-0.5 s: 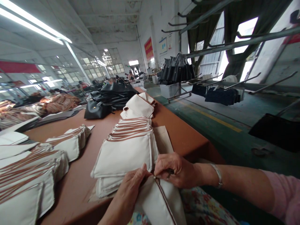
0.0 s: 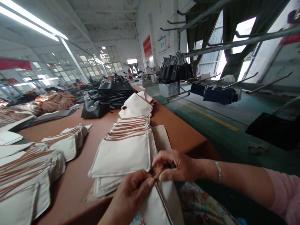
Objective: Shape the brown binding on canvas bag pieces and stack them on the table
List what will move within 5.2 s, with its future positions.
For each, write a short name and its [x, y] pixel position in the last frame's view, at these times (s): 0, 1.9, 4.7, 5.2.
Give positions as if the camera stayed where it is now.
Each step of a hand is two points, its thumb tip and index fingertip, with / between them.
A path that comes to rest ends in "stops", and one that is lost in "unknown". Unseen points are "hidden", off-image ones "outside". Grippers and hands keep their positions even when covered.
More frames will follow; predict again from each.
cream canvas pouch with brown binding: [160, 205] [129, 97] [133, 103] [133, 103]
cream canvas pouch with brown binding: [121, 156] [121, 156] hidden [97, 220]
thin metal rod tool: [168, 166] [146, 97] [93, 180] [119, 192]
left hand: [157, 177]/[153, 191] [123, 156]/[120, 149] unknown
right hand: [160, 175]/[156, 172] [146, 100]/[142, 103] [101, 179]/[97, 174] [106, 207]/[108, 203]

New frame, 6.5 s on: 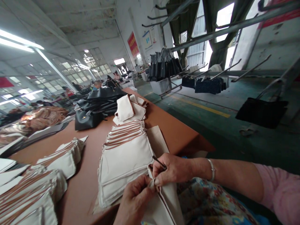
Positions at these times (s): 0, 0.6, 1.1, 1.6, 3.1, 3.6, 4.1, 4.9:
cream canvas pouch with brown binding: [163, 205] [162, 193] [157, 194] [160, 195] [152, 196] [147, 191] [146, 204] [147, 206]
thin metal rod tool: [159, 163] [160, 161] [172, 186] [160, 160] [147, 171] [154, 156] [155, 172] [152, 173]
left hand: [158, 185]/[154, 193] [157, 173]/[155, 182] [153, 169]/[153, 183] [153, 179]/[154, 187] [144, 186]/[145, 196] [142, 195]/[140, 190] [140, 191]/[136, 202] [143, 189]/[143, 197]
right hand: [156, 188]/[157, 184] [159, 170]/[156, 171] [162, 174]/[157, 178] [153, 173]/[160, 176] [149, 190]/[148, 179] [147, 179]/[143, 174] [145, 191]/[146, 192] [146, 177]/[145, 177]

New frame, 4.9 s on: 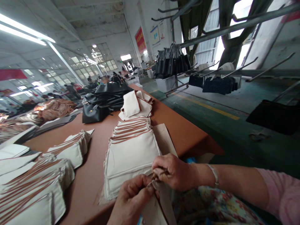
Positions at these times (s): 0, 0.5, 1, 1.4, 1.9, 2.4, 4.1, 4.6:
cream canvas pouch with brown binding: [158, 206] [158, 202] [160, 197] [163, 203] [161, 202] [163, 207] [164, 198] [160, 205]
thin metal rod tool: [163, 171] [167, 194] [162, 151] [159, 170] [167, 180] [178, 207] [164, 159] [158, 152]
left hand: [156, 188]/[154, 195] [153, 185]/[153, 194] [157, 182]/[154, 194] [158, 181]/[155, 192] [152, 184]/[155, 187] [159, 181]/[156, 196] [154, 183]/[150, 194] [148, 175]/[153, 191]
right hand: [156, 175]/[155, 175] [160, 185]/[157, 185] [163, 176]/[162, 177] [159, 189]/[160, 180] [160, 181]/[159, 183] [165, 190]/[162, 188] [157, 184]/[163, 180] [155, 172]/[162, 179]

